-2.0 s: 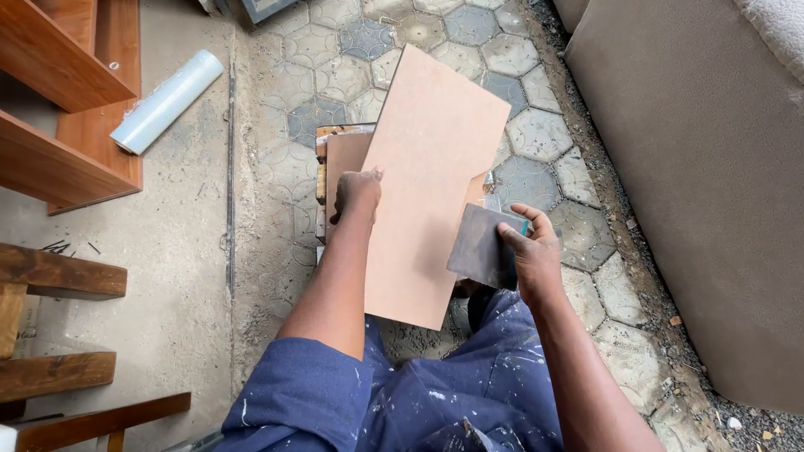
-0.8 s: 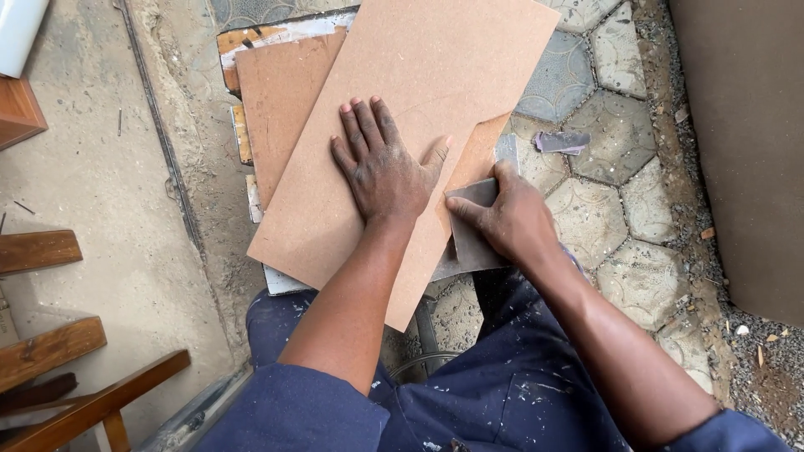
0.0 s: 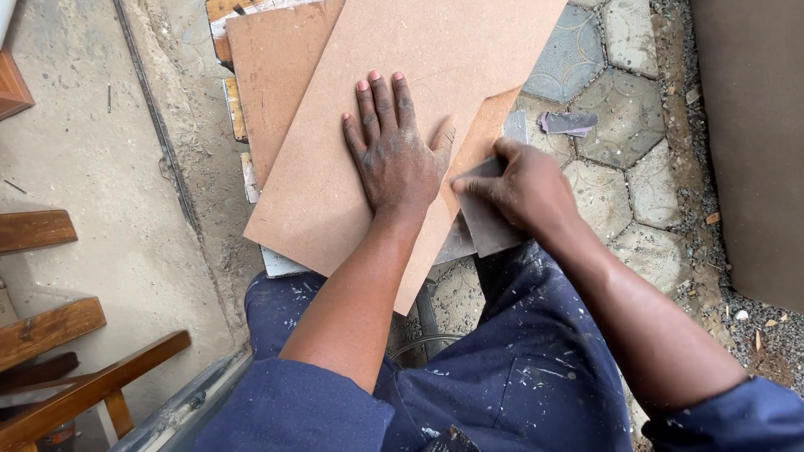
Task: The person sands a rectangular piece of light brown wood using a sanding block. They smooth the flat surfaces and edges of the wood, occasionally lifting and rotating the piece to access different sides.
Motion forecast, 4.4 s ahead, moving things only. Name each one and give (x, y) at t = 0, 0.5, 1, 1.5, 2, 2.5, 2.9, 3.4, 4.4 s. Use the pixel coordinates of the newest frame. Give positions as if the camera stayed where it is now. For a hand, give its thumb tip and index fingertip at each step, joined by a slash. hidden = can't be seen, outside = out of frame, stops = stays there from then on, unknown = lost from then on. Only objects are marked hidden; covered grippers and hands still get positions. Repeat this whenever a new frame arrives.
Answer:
light brown notched wood panel: (402, 103) (403, 108) (401, 113) (399, 121) (396, 122) (395, 123) (389, 120) (389, 115) (395, 109)
folded gray sandpaper with teal backing: (490, 207) (505, 185) (485, 210) (491, 216) (485, 199) (478, 189) (481, 179) (479, 198) (468, 216)
left hand: (449, 118)/(396, 75) (450, 120)/(395, 78) (450, 120)/(399, 81) (462, 172)/(421, 117) (441, 160)/(422, 117) (437, 158)/(419, 113) stops
right hand: (454, 188)/(498, 180) (472, 159)/(513, 162) (451, 193)/(490, 179) (490, 187)/(507, 177) (505, 224)/(500, 211) (447, 193)/(498, 201) (453, 185)/(499, 190) (450, 206)/(499, 203) (471, 226)/(481, 206)

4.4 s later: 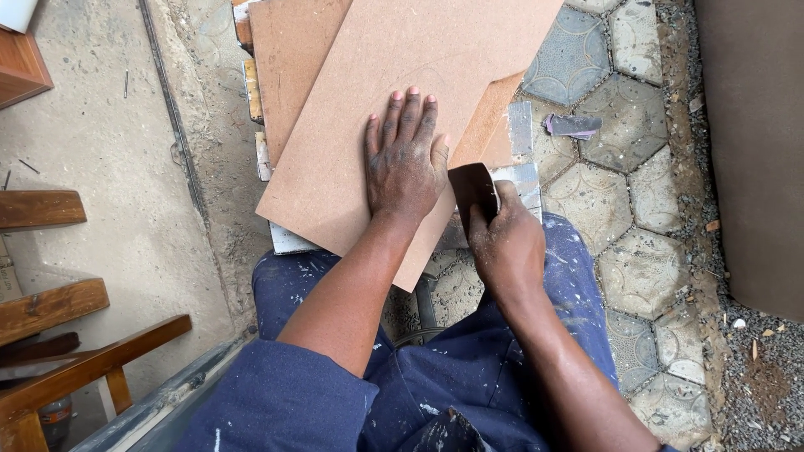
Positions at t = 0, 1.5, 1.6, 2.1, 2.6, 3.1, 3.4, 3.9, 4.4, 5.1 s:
light brown notched wood panel: (411, 85) (407, 86) (407, 87) (408, 90) (403, 101) stops
folded gray sandpaper with teal backing: (475, 197) (458, 230) (461, 229) (464, 214) (509, 154) (422, 104) (419, 136) (404, 199) (410, 206) (435, 206)
narrow gray sandpaper strip: (452, 234) (452, 234) (452, 234) (452, 234) (452, 234) (462, 179) (457, 191) (484, 193) (475, 184) (530, 164)
left hand: (447, 136)/(433, 101) (440, 139)/(431, 101) (442, 140)/(433, 105) (442, 142)/(433, 106) (426, 113)/(434, 101) (392, 94)/(390, 105) (390, 133)/(390, 140) (379, 202)/(381, 204) (386, 210)/(387, 208) (417, 206)/(419, 205)
right hand: (477, 206)/(487, 187) (461, 242)/(450, 199) (464, 243)/(454, 201) (465, 219)/(452, 188) (490, 173)/(487, 162) (468, 190)/(474, 174) (459, 176)/(466, 174) (507, 198)/(511, 192) (498, 203)/(504, 198) (532, 156)/(543, 148)

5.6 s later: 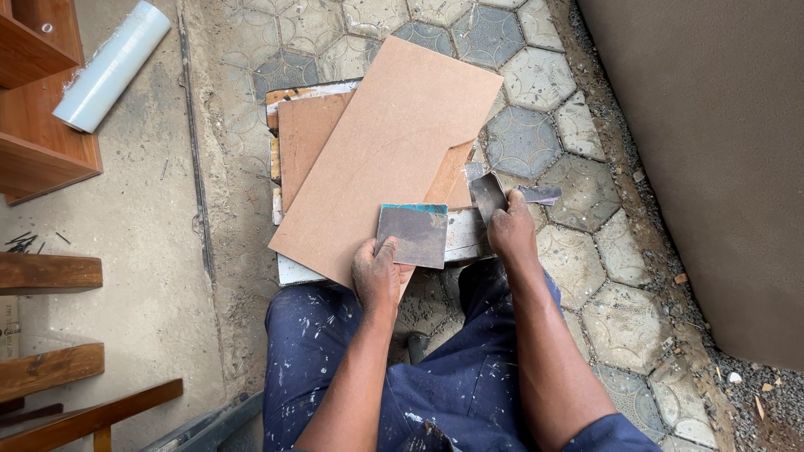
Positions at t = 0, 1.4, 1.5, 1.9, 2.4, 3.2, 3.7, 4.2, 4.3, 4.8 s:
folded gray sandpaper with teal backing: (412, 236) (469, 229) (473, 217) (463, 184) (463, 184) (463, 184) (463, 184) (463, 184) (463, 184) (455, 203)
narrow gray sandpaper strip: (489, 198) (477, 152) (477, 151) (475, 150) (474, 155) (473, 157) (483, 154) (480, 156) (478, 157) (480, 150)
left hand: (396, 238)/(398, 242) (452, 198)/(445, 209) (451, 180)/(445, 192) (449, 164)/(433, 168) (448, 162)/(439, 167) (445, 162)/(438, 165) (441, 163)/(440, 163) (452, 163)/(448, 160) (454, 162)/(449, 157) (433, 158)/(429, 164)
right hand: (499, 214)/(495, 200) (477, 147)/(484, 143) (474, 148)/(482, 143) (482, 146)/(487, 148) (479, 155)/(487, 151) (475, 155)/(485, 156) (470, 155)/(483, 154) (470, 153)/(481, 154) (464, 154)/(476, 152) (449, 186)/(458, 182)

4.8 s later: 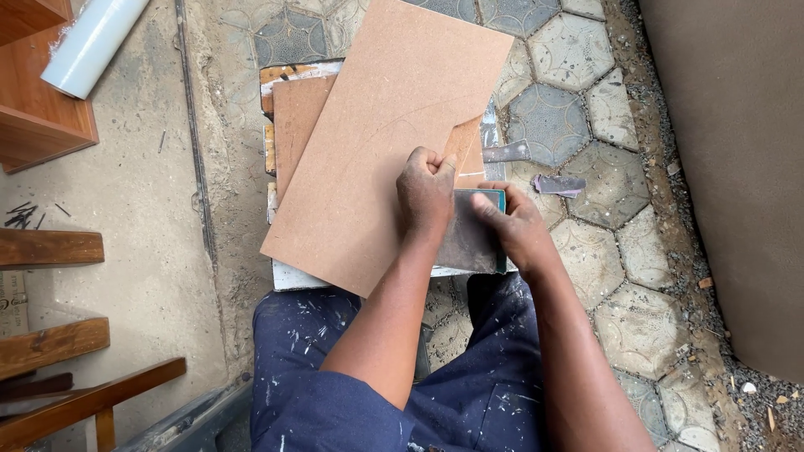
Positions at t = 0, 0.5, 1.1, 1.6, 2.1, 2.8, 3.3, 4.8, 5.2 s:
light brown notched wood panel: (388, 147) (387, 149) (392, 176) (393, 169) (388, 172) (388, 171) (393, 171) stops
folded gray sandpaper with teal backing: (472, 231) (476, 231) (476, 223) (444, 255) (440, 254) (445, 243) (443, 246) (451, 237) (472, 206)
left hand: (449, 160)/(444, 166) (430, 193)/(416, 159) (419, 210)/(422, 189) (424, 199)/(406, 166) (423, 201)/(404, 167) (424, 200)/(406, 166) (423, 201)/(406, 168) (428, 197)/(408, 167) (429, 198)/(410, 168)
right hand: (465, 198)/(475, 189) (478, 208)/(509, 195) (467, 193)/(527, 161) (432, 231)/(488, 205) (426, 234)/(464, 210) (433, 222)/(468, 200) (430, 226)/(464, 206) (439, 215)/(473, 197) (458, 180)/(498, 167)

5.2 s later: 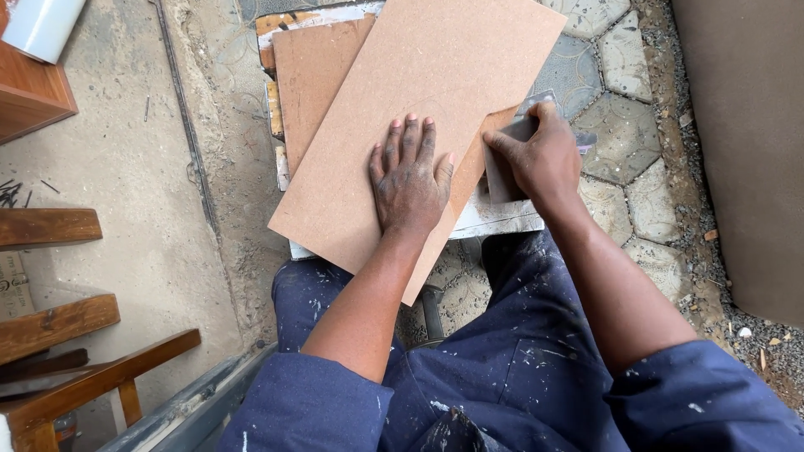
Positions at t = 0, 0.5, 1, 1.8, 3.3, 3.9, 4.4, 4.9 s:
folded gray sandpaper with teal backing: (510, 161) (481, 214) (483, 206) (481, 214) (480, 219) (518, 163) (492, 189) (480, 216)
left hand: (452, 155)/(429, 124) (458, 163)/(430, 122) (454, 163)/(436, 124) (452, 162)/(438, 125) (455, 164)/(438, 126) (457, 165)/(439, 125) (448, 173)/(439, 127) (449, 173)/(440, 126)
right hand: (483, 135)/(525, 119) (456, 194)/(486, 173) (454, 181)/(495, 162) (451, 190)/(487, 173) (453, 200)/(487, 180) (491, 135)/(536, 118) (464, 167)/(501, 147) (452, 193)/(482, 173)

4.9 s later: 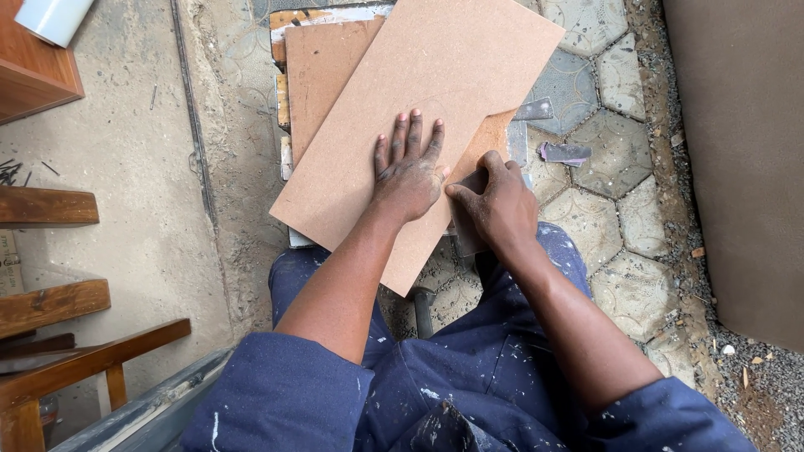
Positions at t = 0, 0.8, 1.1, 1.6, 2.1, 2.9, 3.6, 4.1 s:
folded gray sandpaper with teal backing: (475, 212) (476, 214) (483, 208) (463, 238) (440, 229) (434, 235) (438, 232) (466, 206)
left hand: (447, 170)/(441, 125) (447, 170)/(439, 125) (461, 178)/(440, 125) (453, 183)/(439, 124) (459, 160)/(439, 123) (457, 146)/(439, 122) (455, 145)/(440, 123) (452, 164)/(441, 124)
right hand: (449, 189)/(479, 171) (452, 188)/(479, 172) (481, 201)/(499, 163) (437, 257)/(451, 195) (421, 265)/(440, 198) (419, 257)/(437, 199) (429, 259)/(440, 204) (473, 234)/(465, 174)

